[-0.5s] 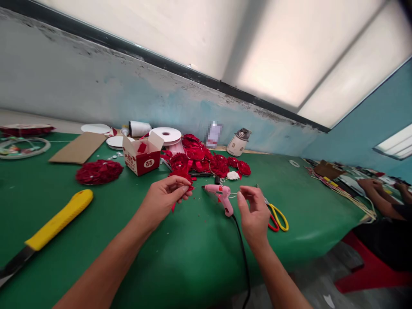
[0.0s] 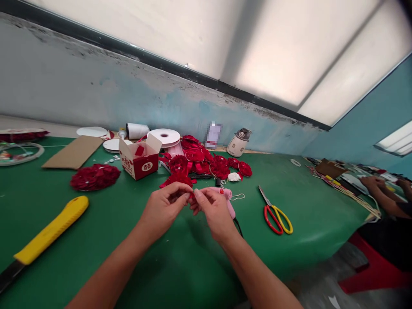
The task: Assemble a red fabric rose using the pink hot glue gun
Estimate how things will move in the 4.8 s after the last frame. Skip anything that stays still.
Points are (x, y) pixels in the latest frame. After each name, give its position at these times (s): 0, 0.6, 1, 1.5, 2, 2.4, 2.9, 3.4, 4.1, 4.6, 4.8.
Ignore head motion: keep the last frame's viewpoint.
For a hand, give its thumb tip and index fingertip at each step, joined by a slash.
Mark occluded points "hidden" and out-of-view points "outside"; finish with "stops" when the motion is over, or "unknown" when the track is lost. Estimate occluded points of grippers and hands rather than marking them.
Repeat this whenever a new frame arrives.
small red fabric ribbon piece: (191, 197) (192, 202) (187, 201) (190, 203) (176, 204) (183, 200) (188, 201) (186, 202) (189, 203) (189, 200) (189, 199)
left hand: (192, 195)/(195, 192) (194, 200)/(197, 197) (191, 192)/(191, 195) (195, 198)/(192, 201) (187, 190)/(186, 192) (190, 193)/(190, 195) (190, 196)/(191, 197) (189, 193)/(190, 198) (195, 195)/(185, 211) (192, 190)/(183, 207) (192, 192)/(188, 205)
right hand: (197, 191)/(192, 199) (194, 199)/(195, 203) (193, 199)/(193, 204) (192, 200)/(191, 205) (207, 187)/(198, 197) (198, 186)/(191, 206) (191, 194)/(191, 204) (192, 198)/(193, 212) (194, 196)/(192, 210) (194, 193)/(192, 206) (193, 194)/(194, 207)

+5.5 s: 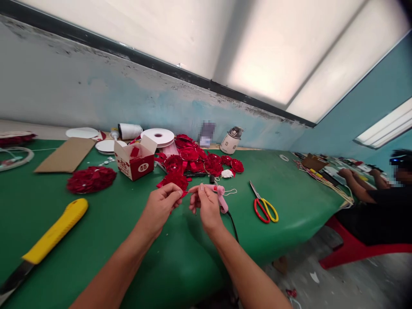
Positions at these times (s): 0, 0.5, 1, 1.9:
right hand: (201, 186)/(190, 193) (193, 192)/(192, 200) (204, 189)/(196, 190) (190, 188)/(190, 197)

